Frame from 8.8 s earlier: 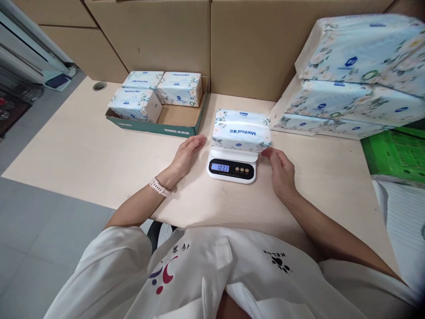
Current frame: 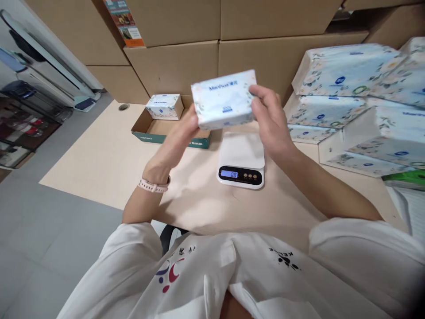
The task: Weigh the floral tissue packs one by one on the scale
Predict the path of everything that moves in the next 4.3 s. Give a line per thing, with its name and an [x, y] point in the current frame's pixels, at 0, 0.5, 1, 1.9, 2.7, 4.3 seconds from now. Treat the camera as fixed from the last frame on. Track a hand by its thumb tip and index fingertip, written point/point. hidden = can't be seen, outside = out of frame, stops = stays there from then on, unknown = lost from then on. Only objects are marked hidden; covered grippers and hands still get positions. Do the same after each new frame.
floral tissue pack: [224, 100] [244, 141] [244, 142] [244, 142] [244, 142] [308, 144]
left hand: [202, 109]/[218, 101] [220, 141]/[223, 134] [204, 146]/[211, 145] [204, 146]/[213, 146] [203, 143]/[212, 145] [303, 146]/[296, 132]
right hand: [252, 98]/[245, 87] [277, 149]/[272, 139] [297, 156]/[284, 153] [294, 158]/[279, 157] [291, 158]/[279, 155] [307, 147]/[311, 141]

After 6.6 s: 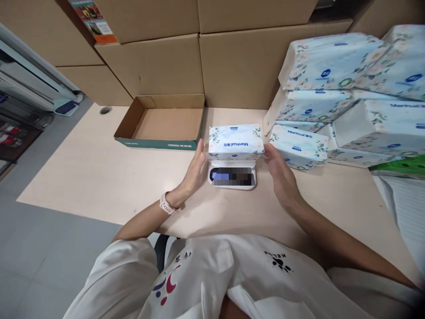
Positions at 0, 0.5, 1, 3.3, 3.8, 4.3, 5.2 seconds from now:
floral tissue pack: [385, 128] [385, 128] [385, 128] [385, 128] [403, 123] [267, 130] [234, 141]
floral tissue pack: [236, 142] [324, 126] stops
left hand: [205, 149]/[206, 138] [188, 151]/[198, 150] [188, 152]/[197, 152] outside/[380, 107] outside/[365, 117] [236, 158]/[224, 133] [209, 155]/[205, 145]
right hand: [274, 165]/[267, 150] [285, 167]/[267, 174] [286, 167]/[266, 175] unknown

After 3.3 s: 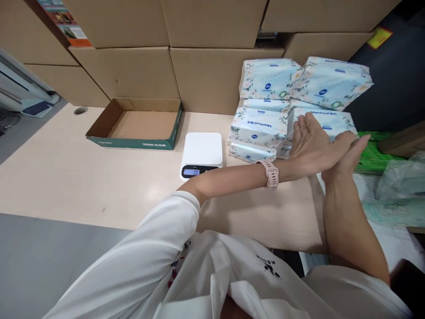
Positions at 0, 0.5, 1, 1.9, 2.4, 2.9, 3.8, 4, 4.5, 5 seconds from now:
floral tissue pack: [329, 124] [327, 127] [221, 128] [202, 140] stops
left hand: [350, 131]/[305, 113] [331, 139]/[298, 121] [185, 147]/[179, 128] [177, 151]/[176, 143] [159, 144]/[175, 140] [159, 144]/[177, 141] stops

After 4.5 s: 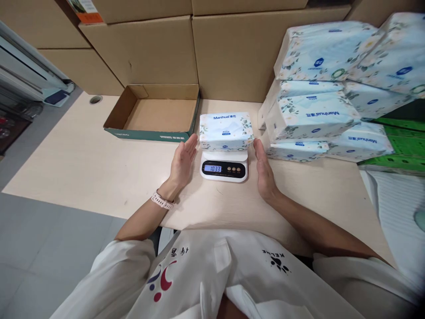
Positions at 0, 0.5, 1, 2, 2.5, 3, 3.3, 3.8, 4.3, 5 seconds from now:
floral tissue pack: [226, 131] [226, 131] [199, 109] [139, 98] stops
floral tissue pack: [312, 116] [312, 116] [312, 116] [312, 116] [312, 116] [290, 115] [231, 126] [229, 133] stops
left hand: [182, 139]/[198, 133] [183, 139]/[198, 134] [177, 128]/[183, 113] [155, 107]/[161, 101] [216, 92]/[219, 83] unknown

